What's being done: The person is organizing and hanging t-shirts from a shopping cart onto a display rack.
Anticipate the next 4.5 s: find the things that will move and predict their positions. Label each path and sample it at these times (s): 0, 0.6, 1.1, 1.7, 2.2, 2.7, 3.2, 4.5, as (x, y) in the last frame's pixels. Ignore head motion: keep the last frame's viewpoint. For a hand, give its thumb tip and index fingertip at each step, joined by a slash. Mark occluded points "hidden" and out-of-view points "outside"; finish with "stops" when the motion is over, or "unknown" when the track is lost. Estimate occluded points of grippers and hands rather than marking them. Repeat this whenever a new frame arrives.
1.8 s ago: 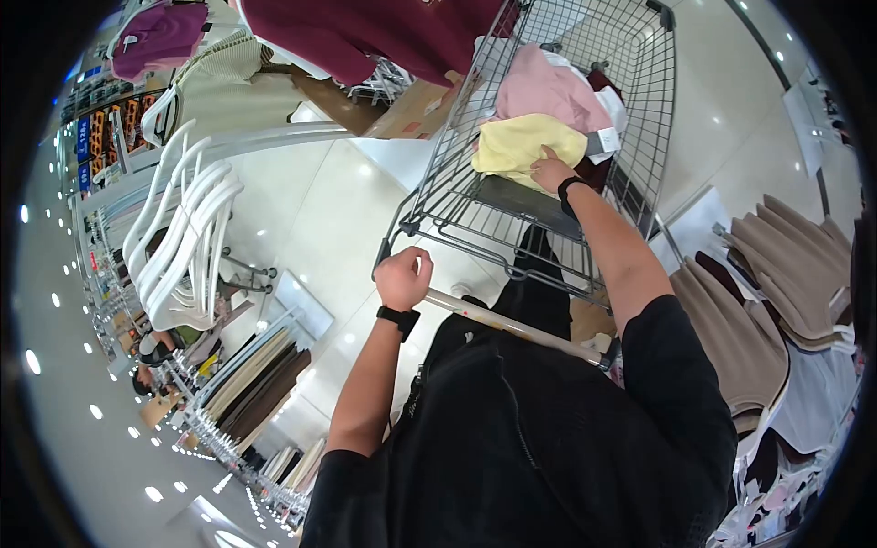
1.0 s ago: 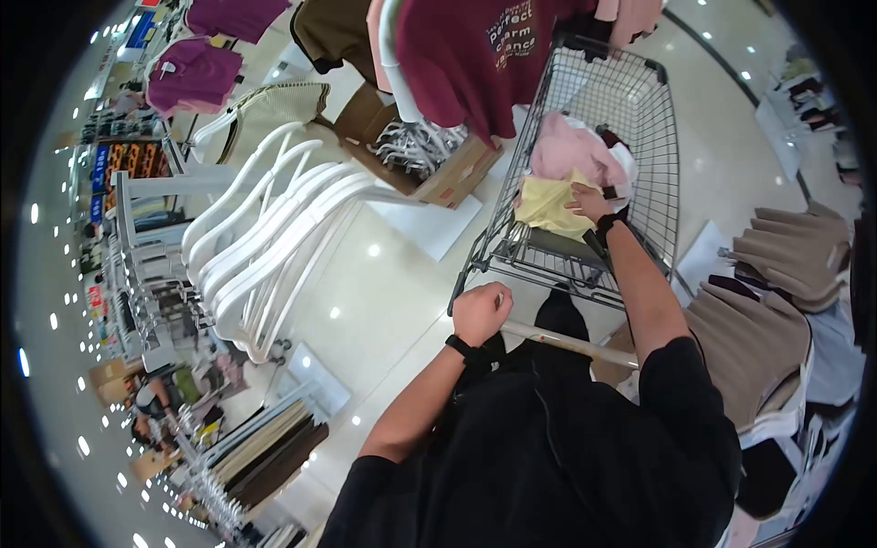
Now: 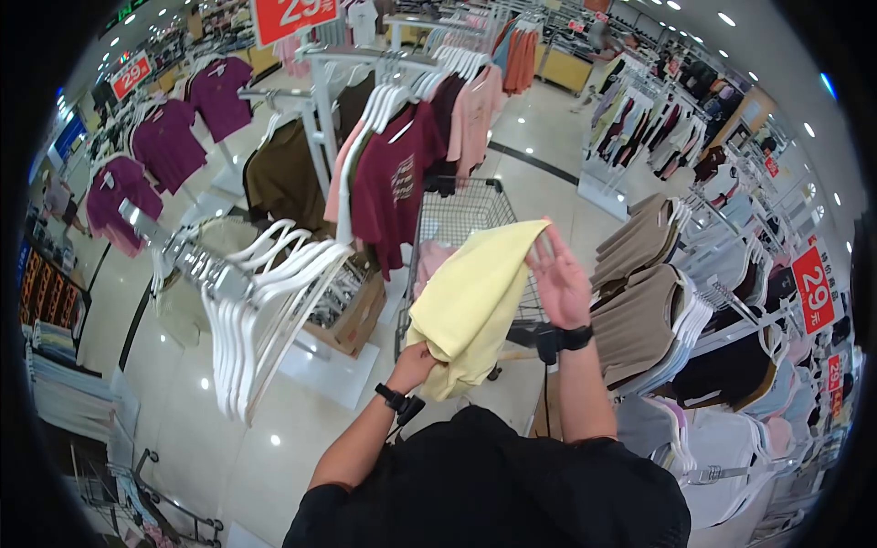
yellow t-shirt: (473, 304) (502, 301) (472, 309) (390, 360) (354, 390) (369, 370) (418, 346) (374, 460)
left hand: (449, 347)/(450, 340) (484, 344)/(470, 342) (466, 310)/(467, 312) (354, 376)/(362, 377) (322, 419)/(331, 420) (362, 412)/(342, 390) (433, 360)/(425, 347) (311, 533)/(293, 524)
right hand: (569, 254)/(556, 222) (552, 248)/(539, 240) (475, 330)/(463, 311) (395, 390)/(379, 374) (348, 389)/(336, 369) (360, 372)/(353, 378) (433, 345)/(437, 353) (432, 383)/(424, 382)

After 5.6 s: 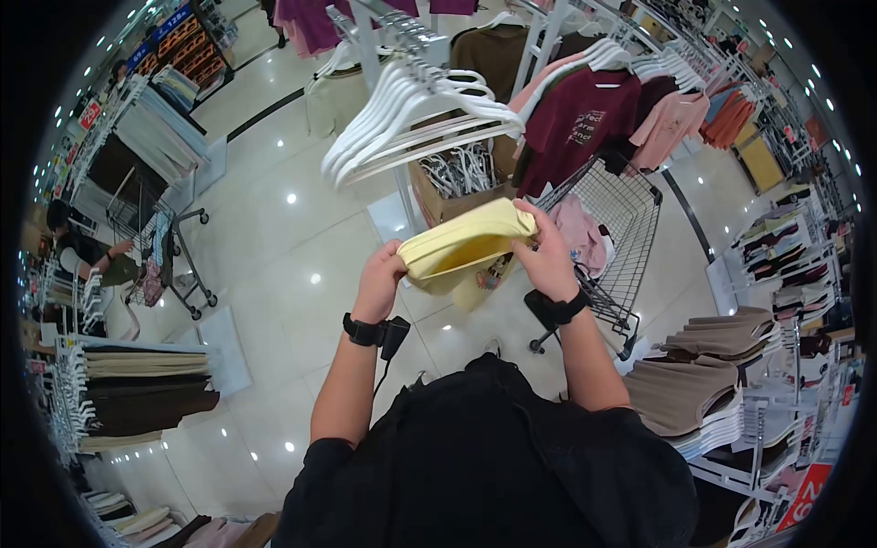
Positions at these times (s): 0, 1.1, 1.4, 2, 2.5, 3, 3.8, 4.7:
yellow t-shirt: (463, 247) (448, 200) (419, 176) (435, 175) (486, 194) (538, 221) (456, 301) (423, 326)
white hanger: (425, 130) (425, 130) (425, 130) (461, 129) (509, 171) (553, 228) (466, 295) (434, 296)
left hand: (410, 260)/(413, 258) (375, 185)/(365, 160) (368, 166)/(360, 154) (400, 171)/(399, 159) (446, 185)/(438, 179) (471, 225)/(473, 230) (380, 313)/(380, 316) (329, 274)/(334, 272)
right hand: (514, 241)/(514, 208) (517, 206)/(509, 197) (476, 192)/(474, 187) (473, 183)/(481, 185) (541, 191)/(546, 188) (594, 198)/(588, 199) (533, 267)/(530, 264) (521, 311)/(525, 310)

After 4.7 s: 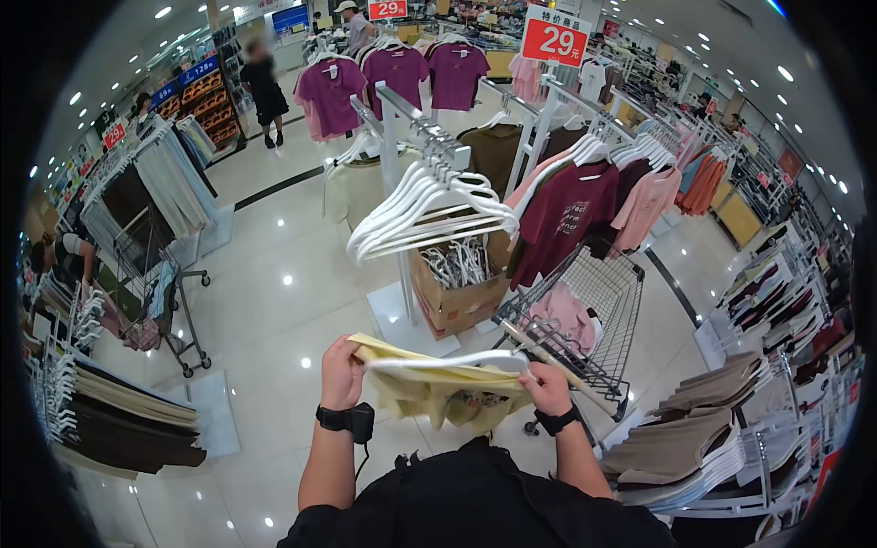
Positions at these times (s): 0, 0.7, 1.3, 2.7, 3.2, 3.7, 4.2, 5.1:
yellow t-shirt: (441, 388) (500, 343) (481, 310) (448, 286) (444, 278) stops
white hanger: (449, 363) (536, 304) (494, 238) (447, 223) stops
white hanger: hidden hidden hidden (437, 205) (435, 200) (448, 200) (456, 196) (622, 250)
left hand: (357, 340)/(362, 339) (481, 295)/(478, 288) (429, 273)/(424, 277) (388, 243)/(382, 236) (379, 219)/(378, 216) (388, 228)/(387, 227) (385, 233)/(383, 228) (476, 258)/(476, 248)
right hand: (524, 375)/(527, 376) (570, 324)/(572, 320) (561, 256)/(559, 245) (499, 229)/(496, 222) (494, 212)/(494, 201) (517, 179)/(505, 184) (529, 162)/(519, 170) (671, 255)/(664, 252)

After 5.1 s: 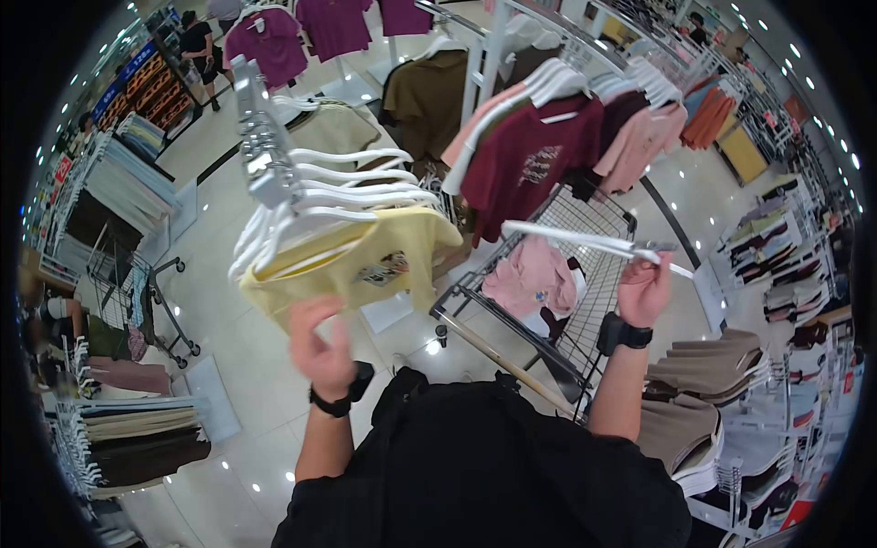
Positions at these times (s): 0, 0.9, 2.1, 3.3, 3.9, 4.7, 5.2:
pink t-shirt with cartoon print: (532, 278) (532, 278) (532, 278) (525, 278) (535, 250) (356, 417) (287, 466)
white hanger: (596, 242) (475, 296) (476, 365) (486, 285) (492, 284) (320, 399) (193, 399)
left hand: (338, 319)/(335, 306) (446, 343)/(433, 356) (425, 391)/(424, 408) (464, 314)/(466, 325) (457, 328)/(458, 336) (302, 430)/(307, 430) (228, 408)/(240, 391)
right hand: (668, 258)/(658, 255) (597, 293)/(581, 298) (567, 309)/(558, 319) (544, 280)/(548, 281) (557, 241)/(557, 248) (368, 397)/(392, 401) (276, 442)/(272, 432)

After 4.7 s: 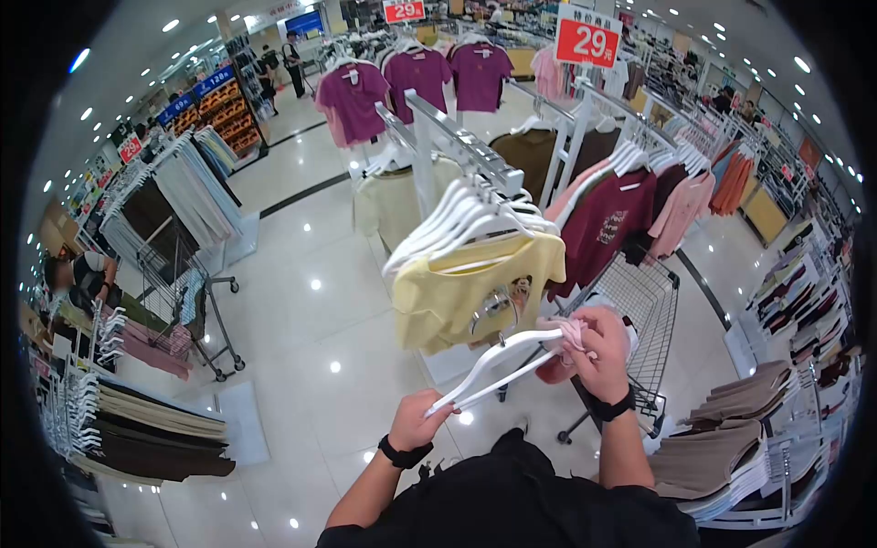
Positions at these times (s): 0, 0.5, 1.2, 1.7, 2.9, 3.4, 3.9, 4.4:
pink t-shirt with cartoon print: (562, 349) (498, 395) (443, 435) (456, 388) (483, 300) (477, 309) (491, 305) (491, 305)
white hanger: (500, 360) (370, 348) (363, 403) (487, 377) (498, 251) stops
left hand: (454, 407)/(456, 409) (381, 377)/(397, 362) (433, 408)/(431, 394) (376, 387)/(372, 386) (435, 300)/(434, 307) (386, 286)/(382, 274) (422, 266)/(419, 258) (421, 250)/(418, 244)
right hand: (563, 339)/(582, 340) (488, 376)/(480, 371) (436, 420)/(432, 411) (542, 383)/(538, 368) (552, 239)/(541, 226) (565, 259)/(565, 255) (561, 282)/(564, 280) (564, 318)/(567, 319)

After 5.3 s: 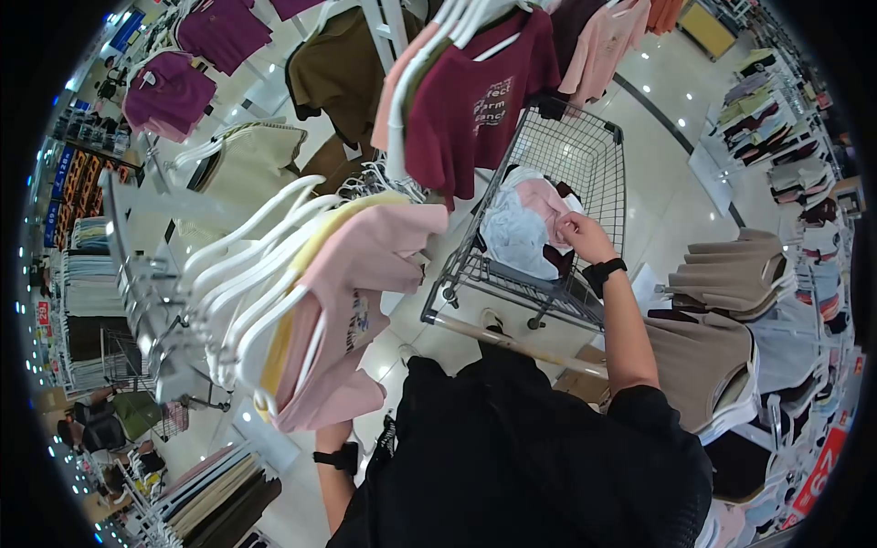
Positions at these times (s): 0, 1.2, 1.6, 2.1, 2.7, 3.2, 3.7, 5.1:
pale blue t-shirt: (515, 233) (510, 223) (512, 223) (535, 286) (416, 539) (475, 500) (541, 388) (390, 524)
white hanger: hidden (410, 286) (426, 310) (402, 341) (383, 412) (396, 390) (422, 367) (292, 525)
left hand: (352, 401)/(350, 391) (428, 341)/(434, 353) (422, 368)/(426, 372) (381, 416)/(391, 415) (425, 487)/(429, 459) (474, 457)/(481, 437) (520, 392)/(515, 402) (374, 542)/outside
right hand: (559, 227)/(560, 227) (512, 262)/(509, 258) (527, 252)/(533, 249) (588, 289)/(573, 274) outside/(488, 536) (576, 501)/(564, 480) (532, 389)/(539, 348) (422, 457)/(435, 463)

